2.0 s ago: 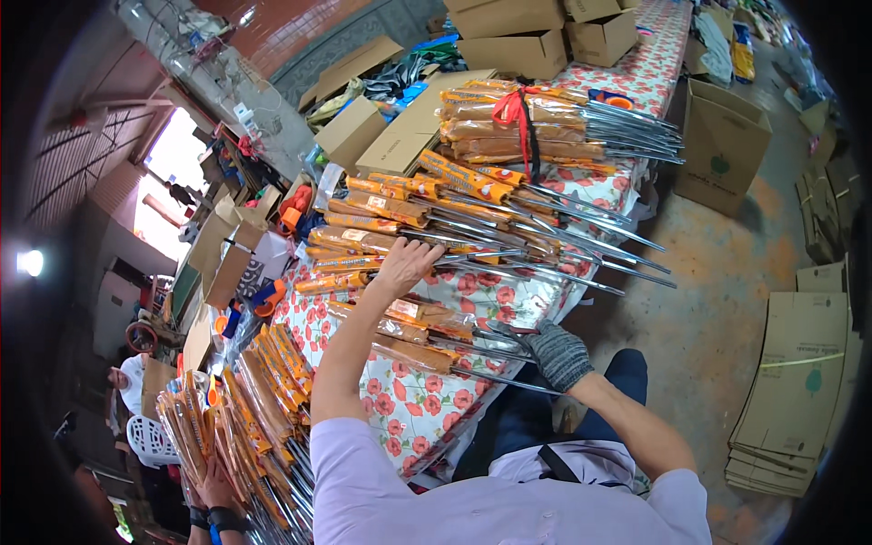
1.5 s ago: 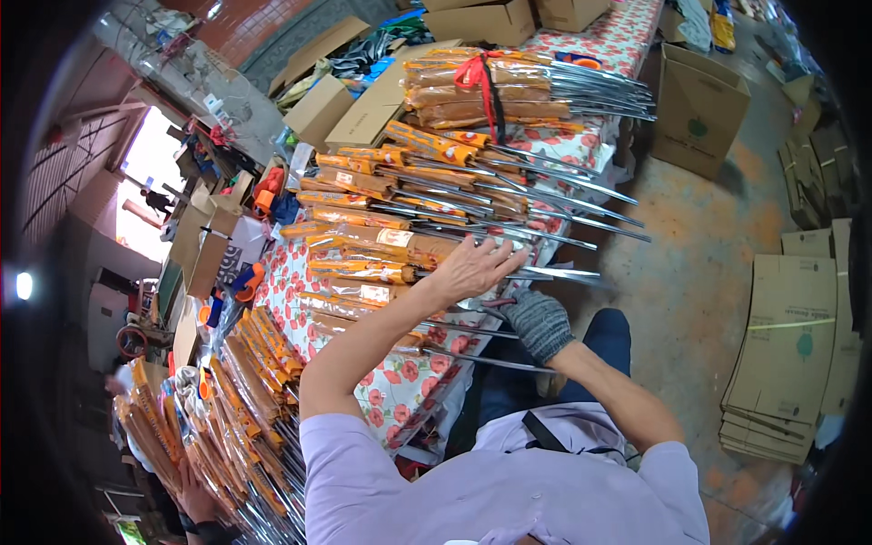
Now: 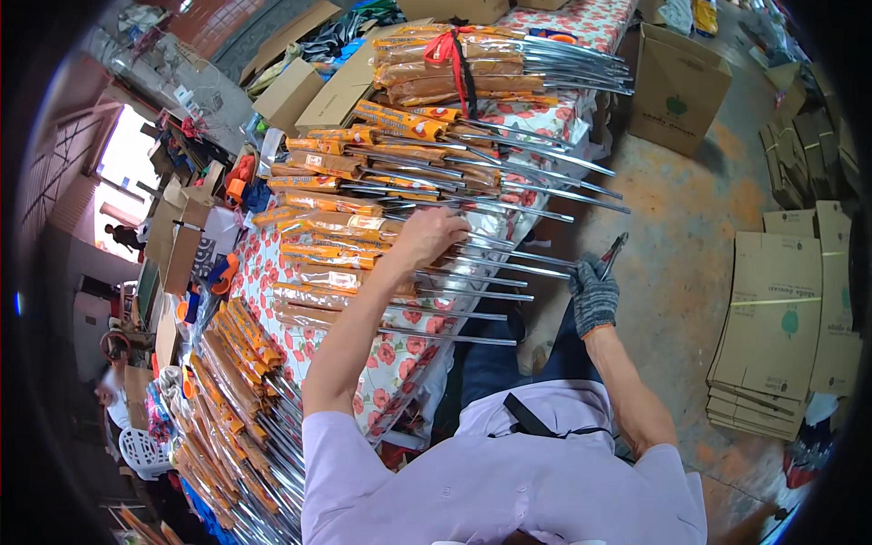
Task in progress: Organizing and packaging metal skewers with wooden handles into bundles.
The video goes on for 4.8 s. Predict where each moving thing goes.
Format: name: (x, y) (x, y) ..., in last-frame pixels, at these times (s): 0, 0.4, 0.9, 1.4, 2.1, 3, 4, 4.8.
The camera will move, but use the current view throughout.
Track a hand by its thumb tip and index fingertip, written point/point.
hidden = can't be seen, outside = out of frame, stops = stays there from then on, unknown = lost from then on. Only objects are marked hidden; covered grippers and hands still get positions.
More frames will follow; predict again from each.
metal pliers: (613, 252) (598, 245) (534, 321) (544, 286) (531, 331) (537, 336) stops
orange-wrapped metal rod: (371, 326) (371, 326) (358, 329) (372, 332) (378, 341) (379, 348) stops
orange-wrapped metal rod: (384, 247) (403, 260) (418, 256) stops
orange-wrapped metal rod: (390, 230) (406, 237) (415, 234) stops
left hand: (465, 234)/(464, 227) (482, 258)/(482, 243) (425, 338)/(425, 315) (456, 335)/(461, 320) (470, 334)/(471, 324) (484, 342)/(486, 331) (494, 339)/(492, 329) (489, 339)/(487, 334)
right hand: (582, 257)/(584, 248) (568, 258)/(566, 250) (511, 328)/(510, 318) (522, 286)/(519, 283) (523, 355)/(533, 329) (520, 357)/(530, 327) (520, 351)/(521, 334) (519, 352)/(522, 329)

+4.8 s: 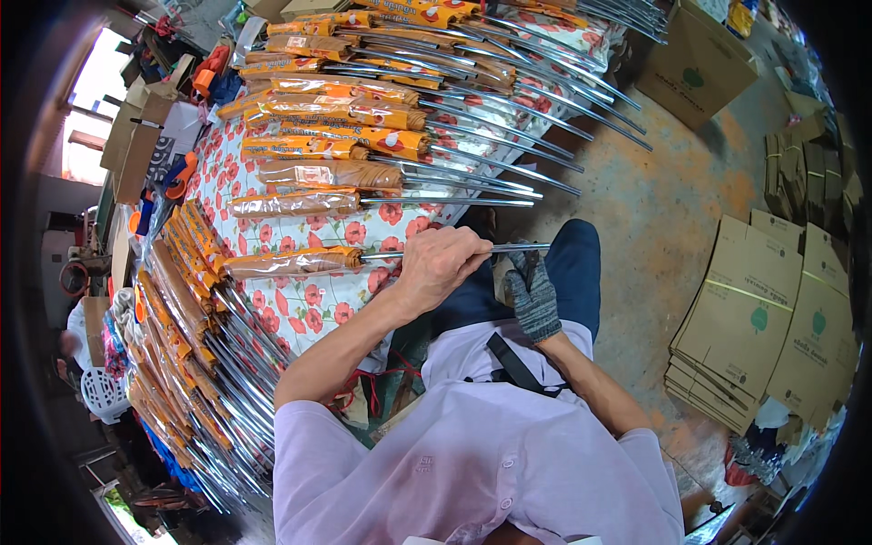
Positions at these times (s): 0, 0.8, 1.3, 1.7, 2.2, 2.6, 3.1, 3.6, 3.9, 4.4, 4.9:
metal pliers: (525, 262) (528, 263) (531, 264) (551, 256) (531, 243) (526, 245) (523, 247) (524, 251) (524, 255) (545, 259) (531, 242)
orange-wrapped metal rod: (354, 258) (352, 257) (356, 257) (341, 274) (321, 299) stops
orange-wrapped metal rod: (353, 202) (353, 202) (353, 202) (353, 202) (358, 207) (361, 223) (361, 228) (361, 230) (360, 233) (330, 260) (333, 267)
left hand: (482, 254)/(482, 246) (483, 255)/(481, 248) (484, 259)/(481, 253) (462, 275)/(460, 260) (471, 220)/(472, 210) (474, 227)/(476, 218) (476, 235)/(477, 225) (477, 238)/(479, 228) (477, 242)/(480, 233) (439, 269)/(443, 253) (457, 208)/(458, 196)
right hand: (507, 275)/(512, 250) (509, 269)/(517, 253) (509, 269)/(516, 260) (533, 268)/(536, 251) (514, 262)/(515, 244) (509, 258)/(511, 241) (503, 258)/(515, 237) (505, 261)/(509, 246) (506, 263)/(505, 254) (530, 272)/(531, 257) (510, 255)/(515, 236)

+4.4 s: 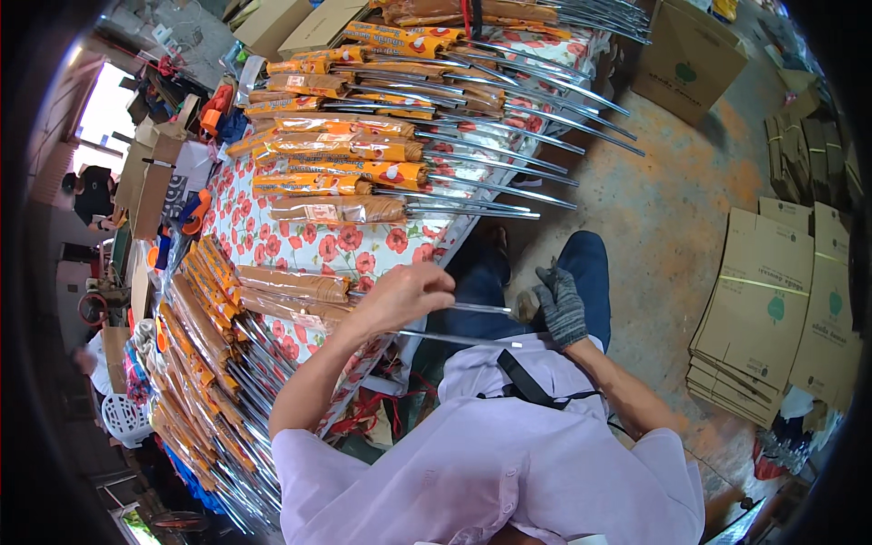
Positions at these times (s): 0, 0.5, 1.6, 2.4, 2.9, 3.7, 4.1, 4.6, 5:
metal pliers: (552, 274) (535, 258) (533, 258) (538, 279) (534, 268) (543, 259) (538, 263) stops
orange-wrapped metal rod: (342, 289) (345, 311) stops
orange-wrapped metal rod: (394, 208) (383, 219) (390, 244) (360, 273) (306, 277) (355, 283) stops
orange-wrapped metal rod: (364, 187) (364, 187) (364, 187) (364, 187) (364, 187) (377, 237) stops
left hand: (446, 292)/(449, 276) (460, 232)/(459, 221) (466, 249)/(466, 239) (451, 269)/(452, 255) (398, 264)/(399, 241) (488, 243)/(489, 231) (488, 247)/(487, 238) (498, 254)/(499, 240) (499, 252)/(501, 241)
right hand: (537, 288)/(538, 273) (516, 273)/(520, 254) (517, 268)/(518, 255) (524, 292)/(523, 278) (516, 288)/(521, 266) (522, 276)/(528, 254) stops

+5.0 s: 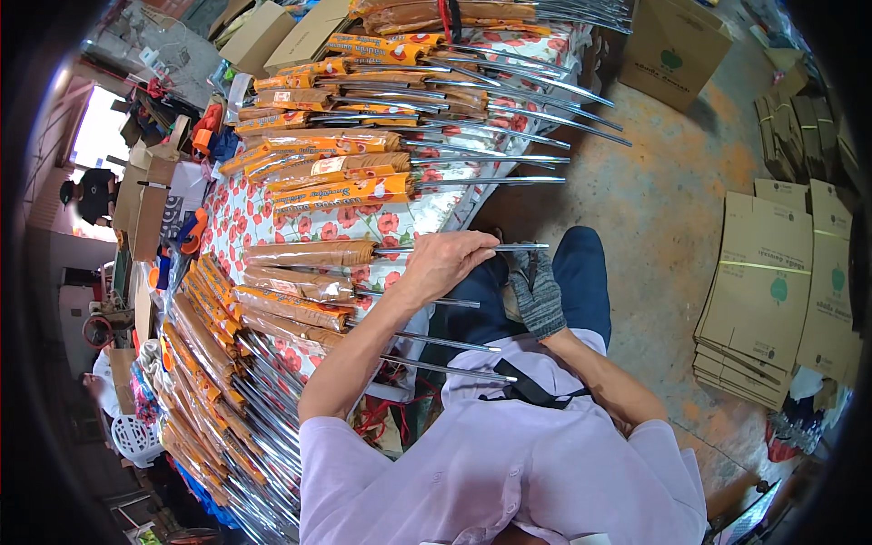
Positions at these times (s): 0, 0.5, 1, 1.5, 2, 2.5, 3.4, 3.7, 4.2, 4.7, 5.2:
metal pliers: (531, 263) (532, 262) (531, 265) (533, 267) (525, 267) (569, 251) (541, 253) stops
orange-wrapped metal rod: (367, 252) (366, 252) (367, 255) (366, 257) (362, 259) (355, 274) stops
orange-wrapped metal rod: (401, 187) (401, 187) (401, 187) (401, 187) (401, 187) (401, 187) (389, 231) (388, 231) (391, 238) stops
left hand: (490, 254)/(492, 243) (493, 253)/(496, 242) (491, 256)/(495, 245) (493, 259)/(497, 247) (485, 263)/(486, 250) (490, 232)/(490, 210) (509, 239)/(510, 230) (509, 242)/(510, 233) stops
right hand: (511, 276)/(517, 252) (512, 274)/(515, 252) (511, 277)/(515, 258) (513, 276)/(517, 257) (509, 281)/(511, 265) (548, 267)/(554, 248) (521, 270)/(526, 245) stops

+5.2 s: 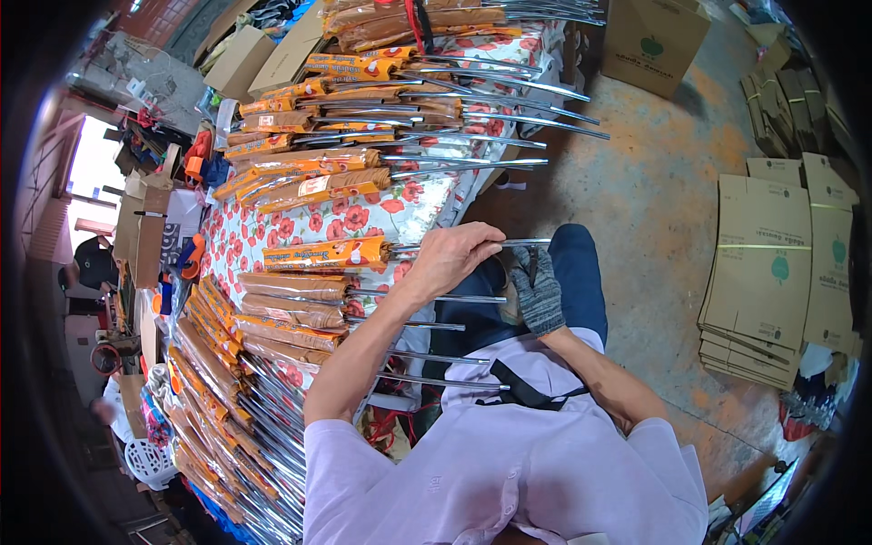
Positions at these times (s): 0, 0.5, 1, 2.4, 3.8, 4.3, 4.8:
orange-wrapped metal rod: (379, 251) (379, 255) (380, 254) hidden (347, 279) stops
orange-wrapped metal rod: (380, 178) (380, 178) (380, 178) (380, 178) (378, 193) (377, 231) (376, 233)
right hand: (513, 273)/(518, 249) (512, 273)/(517, 250) (512, 273)/(520, 253) (514, 278)/(518, 260) (527, 262)/(530, 244) (521, 266)/(525, 243) (519, 262)/(528, 237)

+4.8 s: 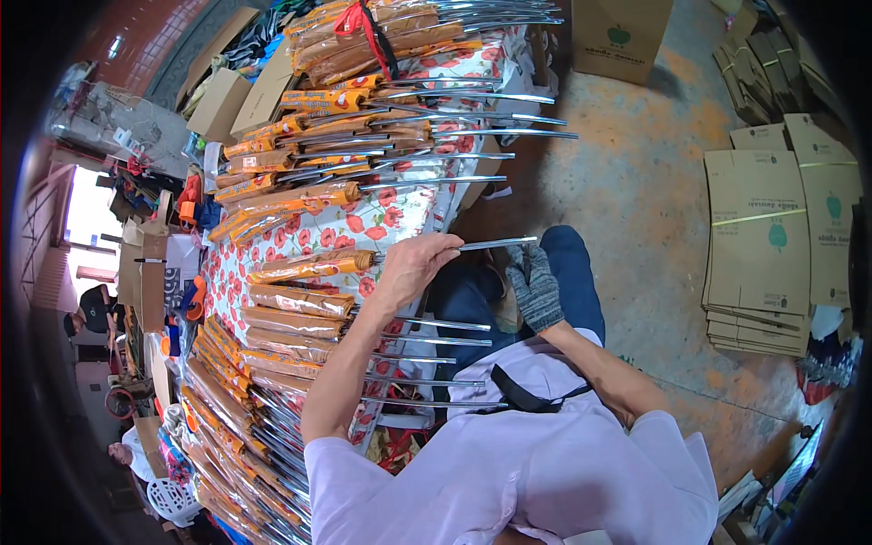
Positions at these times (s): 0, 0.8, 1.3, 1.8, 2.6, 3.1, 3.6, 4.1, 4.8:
metal pliers: (526, 258) (525, 263) (530, 278) (537, 259) (533, 255) (532, 257) (529, 258) (528, 260) (520, 257)
orange-wrapped metal rod: (365, 260) (364, 263) (367, 271) (341, 286) stops
orange-wrapped metal rod: (350, 191) (350, 191) (350, 191) (350, 191) (370, 250) (370, 249) (371, 249) (370, 251) (363, 257)
left hand: (454, 254)/(456, 241) (457, 258)/(459, 248) (455, 278)/(456, 266) (413, 231)/(407, 212) (459, 246)/(461, 236) (459, 249)/(459, 240) (458, 252)/(456, 243) stops
right hand: (507, 272)/(513, 246) (506, 271)/(510, 255) (513, 291)/(519, 272) (525, 275)/(528, 258) (517, 271)/(517, 251) (514, 270)/(517, 249) (512, 269)/(522, 246) (510, 267)/(517, 247) (519, 270)/(519, 255)

